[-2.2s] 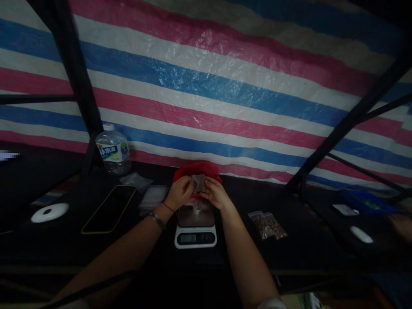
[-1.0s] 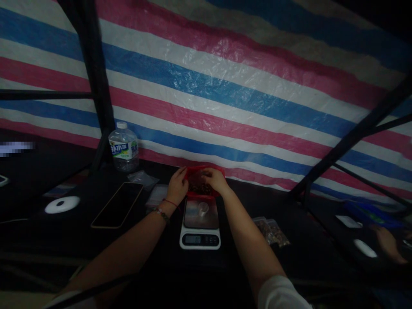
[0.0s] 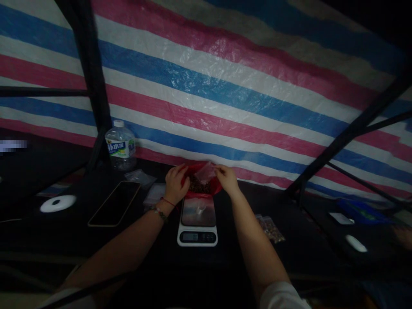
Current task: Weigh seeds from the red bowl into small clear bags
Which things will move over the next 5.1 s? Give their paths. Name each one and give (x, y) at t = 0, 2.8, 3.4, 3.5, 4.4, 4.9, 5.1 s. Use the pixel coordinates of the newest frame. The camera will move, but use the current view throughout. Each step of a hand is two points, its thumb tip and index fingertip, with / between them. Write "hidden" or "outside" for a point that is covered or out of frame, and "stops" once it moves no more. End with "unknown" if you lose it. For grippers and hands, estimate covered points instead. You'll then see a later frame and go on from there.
small clear zip bag: (262, 227) (262, 227) (239, 205) (231, 192) (198, 183) stops
left hand: (187, 179)/(189, 168) (197, 183)/(201, 186) (194, 172)/(192, 177) (194, 172)/(194, 178) (197, 183)/(198, 185) (200, 187)/(201, 189) (200, 187)/(201, 189)
right hand: (214, 171)/(211, 169) (230, 192)/(237, 187) (242, 211)/(237, 203) (234, 197)/(230, 189) (203, 185)/(200, 182) stops

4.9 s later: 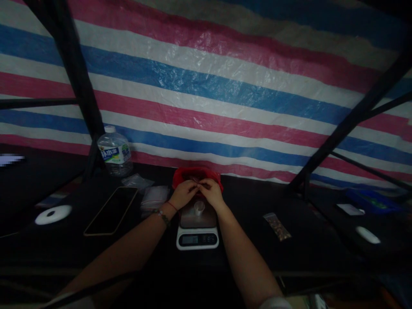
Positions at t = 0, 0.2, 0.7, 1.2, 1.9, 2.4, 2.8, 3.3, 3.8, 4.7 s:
left hand: (199, 188)/(200, 190) (198, 188)/(199, 189) (201, 192)/(199, 188) (196, 184)/(197, 188) (196, 186)/(197, 189) (197, 187)/(198, 191) (195, 187)/(195, 191) (190, 180)/(192, 184) (184, 181)/(188, 173) (182, 180)/(184, 168)
right hand: (199, 186)/(198, 185) (200, 184)/(198, 185) (199, 187)/(199, 188) (197, 188)/(197, 190) (199, 186)/(198, 188) (199, 189)/(197, 191) (206, 185)/(205, 188) (205, 182)/(204, 178) (211, 176)/(210, 175) (199, 173)/(196, 170)

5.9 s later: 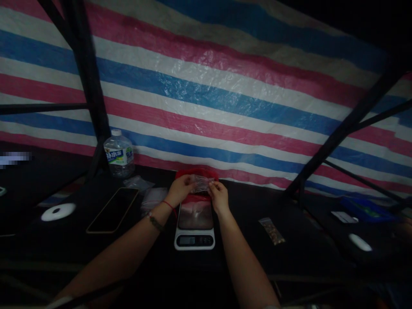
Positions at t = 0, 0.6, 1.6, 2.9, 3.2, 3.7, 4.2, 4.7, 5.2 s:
small clear zip bag: (202, 184) (198, 191) (155, 175) hidden hidden hidden hidden hidden hidden
small clear zip bag: (272, 231) (272, 231) (272, 231) (260, 218) (240, 199) (205, 181) (199, 185) (200, 188) (200, 189)
left hand: (197, 183)/(196, 180) (194, 182)/(192, 185) (159, 178)/(159, 178) (168, 203)/(168, 191) (165, 185)/(163, 172) (202, 178)/(202, 180) (197, 186)/(199, 187) (200, 190)/(200, 192) (198, 191)/(199, 195)
right hand: (209, 183)/(210, 185) (207, 186)/(206, 186) (208, 187)/(207, 185) (257, 220)/(257, 214) (243, 197)/(241, 195) (214, 177)/(213, 173) (198, 193)/(197, 186) (201, 193)/(196, 190) (202, 192)/(200, 195)

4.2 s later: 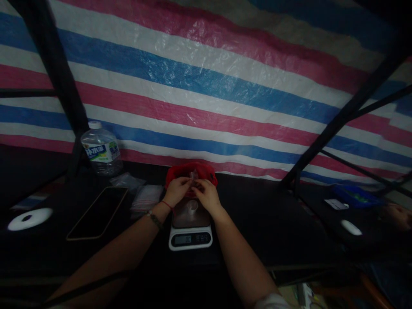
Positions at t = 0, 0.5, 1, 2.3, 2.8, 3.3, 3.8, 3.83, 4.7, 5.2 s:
small clear zip bag: (193, 180) (195, 184) (195, 185) (195, 180) (197, 177) (195, 178) (196, 173) (196, 173) (196, 179) (198, 178)
left hand: (192, 181)/(194, 182) (195, 186)/(195, 188) (193, 187)/(194, 190) (186, 175)/(186, 175) (187, 175)/(189, 176) (176, 174)/(180, 169) (177, 177)/(181, 167) (177, 177)/(181, 167) (179, 176)/(182, 170) (190, 181)/(187, 167)
right hand: (193, 189)/(192, 181) (196, 189)/(191, 186) (197, 188)/(195, 190) (203, 181)/(204, 176) (205, 178)/(206, 175) (202, 173)/(201, 169) (202, 168)/(200, 166) (203, 168)/(200, 166) (209, 176)/(208, 173) (202, 183)/(203, 179)

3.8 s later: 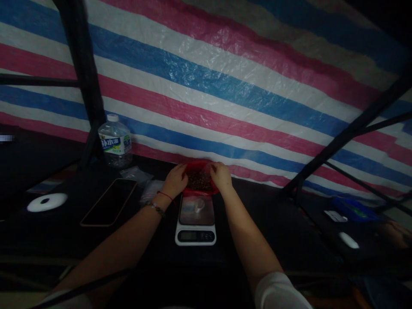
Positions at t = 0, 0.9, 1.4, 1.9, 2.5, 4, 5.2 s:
small clear zip bag: (207, 173) (206, 179) (207, 178) (169, 155) hidden hidden hidden
stack of empty clear bags: (151, 192) (151, 192) (151, 192) (151, 192) (151, 227) (144, 221) (143, 227)
left hand: (185, 175)/(189, 165) (188, 174)/(192, 169) (199, 179)/(197, 166) (163, 165)/(164, 163) (139, 265)/(152, 235) (130, 236)/(138, 204) (137, 233)/(139, 228)
right hand: (211, 168)/(208, 166) (217, 177)/(216, 174) (210, 183)/(211, 179) (219, 180)/(218, 178) (214, 201)/(212, 198) (139, 241)/(147, 216) (146, 235)/(140, 234)

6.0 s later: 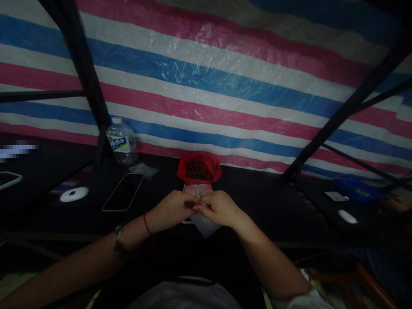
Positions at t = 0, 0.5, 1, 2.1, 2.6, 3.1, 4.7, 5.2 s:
stack of empty clear bags: (203, 219) (204, 227) (202, 248) (184, 237) (170, 175) hidden (164, 188) hidden
left hand: (200, 210)/(202, 213) (202, 218)/(195, 227) (199, 239)/(189, 247) (183, 218)/(184, 226) (161, 182)/(166, 178) unknown
right hand: (195, 207)/(200, 214) (198, 216)/(205, 226) (207, 237)/(212, 245) (187, 220)/(191, 225) (209, 175)/(212, 185) (225, 169)/(226, 177) (233, 172)/(234, 180) (233, 171)/(235, 180)

